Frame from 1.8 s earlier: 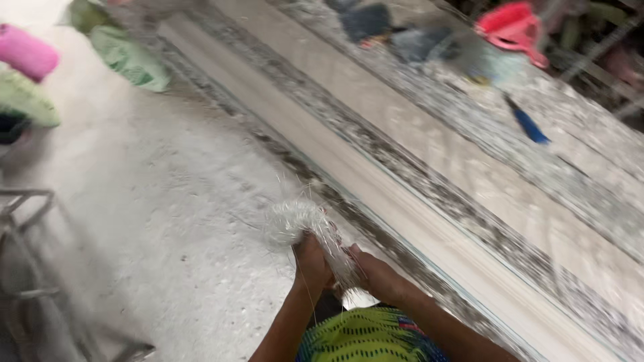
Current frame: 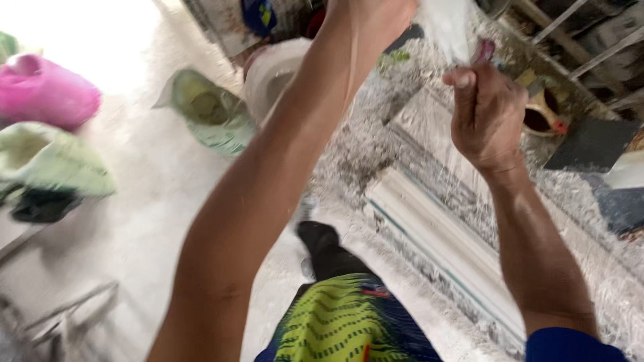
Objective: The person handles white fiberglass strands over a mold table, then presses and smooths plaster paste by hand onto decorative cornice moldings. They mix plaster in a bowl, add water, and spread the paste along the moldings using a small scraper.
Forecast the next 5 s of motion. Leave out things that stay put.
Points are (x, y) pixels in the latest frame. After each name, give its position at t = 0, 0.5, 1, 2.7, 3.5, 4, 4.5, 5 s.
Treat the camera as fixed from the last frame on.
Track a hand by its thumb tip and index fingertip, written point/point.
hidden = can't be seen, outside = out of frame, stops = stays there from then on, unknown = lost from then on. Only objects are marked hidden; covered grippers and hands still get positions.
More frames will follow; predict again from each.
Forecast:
white plastic scoop: hidden hidden (307, 113) (307, 113) (307, 113) (307, 113) (336, 135) (319, 130)
right hand: (462, 78)/(457, 89) (465, 69)/(468, 63) (457, 122)/(472, 120) (99, 82)/(114, 91) (84, 94)/(97, 99) (131, 68)/(148, 66) (326, 147)/(354, 117) (305, 137)/(327, 116)

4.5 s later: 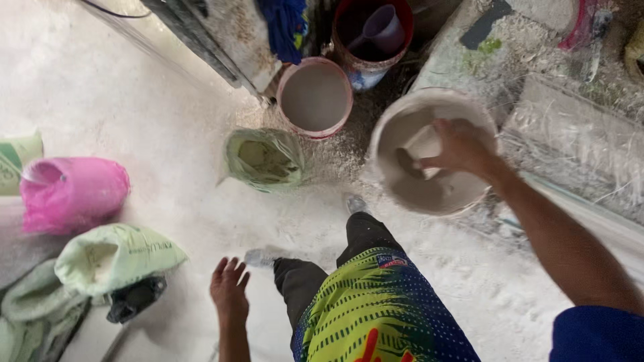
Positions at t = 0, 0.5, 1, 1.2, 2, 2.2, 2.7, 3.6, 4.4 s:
white plastic scoop: (423, 151) (396, 149) (373, 124) (427, 95) (510, 73) (520, 75) outside outside outside
left hand: (229, 264)/(226, 258) (303, 303)/(295, 298) (352, 323)/(342, 318) (382, 346)/(372, 341) (492, 324)/(474, 315) (493, 339)/(475, 332) outside/(542, 355) outside outside
right hand: (416, 169)/(435, 123) (386, 164)/(399, 129) (385, 114)/(376, 103) (445, 85)/(435, 68) (519, 73)/(526, 55) (526, 74)/(534, 60) outside outside outside

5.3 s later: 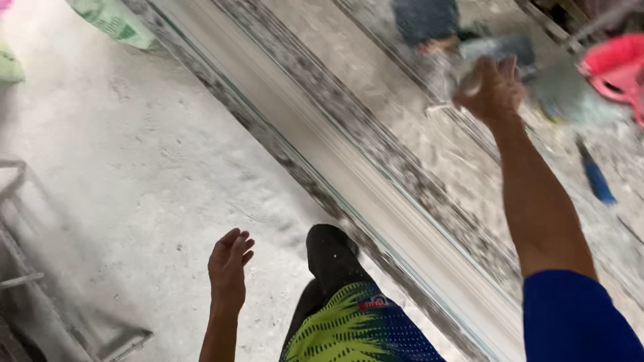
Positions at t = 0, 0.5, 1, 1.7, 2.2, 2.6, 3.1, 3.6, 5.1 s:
white plastic scoop: (465, 80) outside outside outside outside outside outside outside hidden
left hand: (239, 240)/(239, 230) (122, 157)/(124, 159) (75, 85)/(85, 90) (56, 30)/(69, 36) (67, 29)/(77, 34) (73, 7)/(84, 14) (85, 39)/(94, 48) (100, 99)/(105, 106) (152, 159)/(154, 160)
right hand: (454, 99)/(480, 60) outside outside outside outside outside outside outside (290, 60)/(293, 37)

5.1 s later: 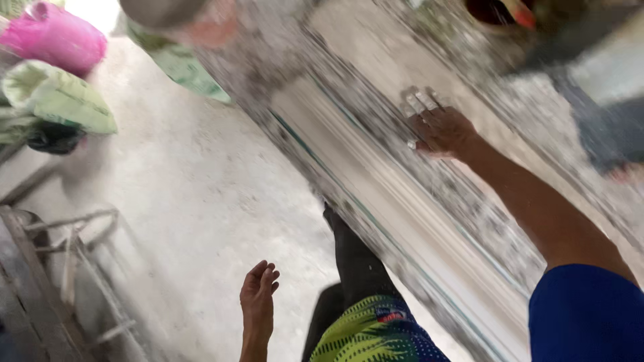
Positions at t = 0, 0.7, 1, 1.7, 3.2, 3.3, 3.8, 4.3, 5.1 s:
left hand: (268, 271)/(265, 264) outside outside outside outside outside (346, 350)/(339, 332) (227, 235)/(225, 229) (162, 163)/(164, 166)
right hand: (414, 144)/(416, 115) outside/(623, 337) outside outside outside outside outside (538, 151)/(578, 181) (350, 21)/(354, 22)

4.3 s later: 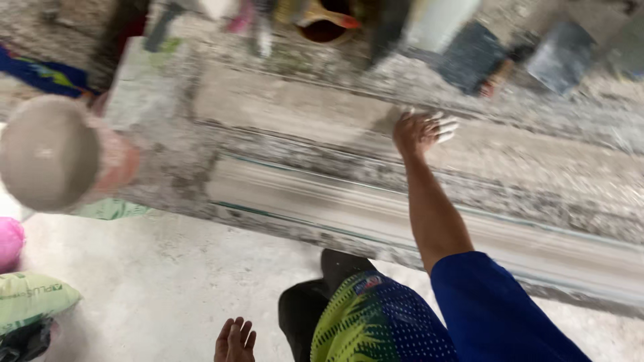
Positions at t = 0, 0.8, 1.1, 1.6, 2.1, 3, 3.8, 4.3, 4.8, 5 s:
left hand: (232, 317)/(229, 313) (138, 296)/(142, 297) (151, 299)/(154, 300) (210, 305)/(210, 306) (298, 320)/(293, 319) outside outside outside outside outside
right hand: (411, 101)/(449, 104) (219, 90)/(223, 88) (233, 47)/(240, 53) (247, 111)/(261, 89) (389, 132)/(403, 100) outside outside outside (597, 113)/(605, 124) (484, 111)/(487, 109)

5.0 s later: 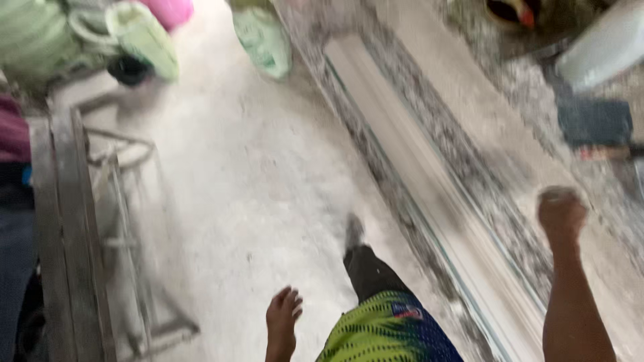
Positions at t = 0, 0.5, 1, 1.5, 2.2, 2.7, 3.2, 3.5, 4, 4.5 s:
narrow plaster-stained scraper: outside outside outside outside (357, 22) (291, 36) (370, 41) (373, 31) (359, 38) (355, 46)
left hand: (292, 292)/(290, 288) (249, 176)/(250, 176) (236, 109)/(238, 111) (250, 123)/(248, 122) (284, 68)/(286, 67) (295, 65)/(296, 76) (354, 23)/(369, 13) (370, 35)/(366, 32) (349, 56)/(352, 54) (346, 47)/(340, 47)
right hand: (557, 193)/(561, 197) (446, 83)/(460, 81) (438, 72)/(453, 79) (447, 37)/(465, 40) (365, 59)/(367, 58) (329, 49)/(326, 51) (394, 84)/(386, 75) (379, 70)/(377, 72) (357, 70)/(358, 77) (354, 75)/(352, 80)

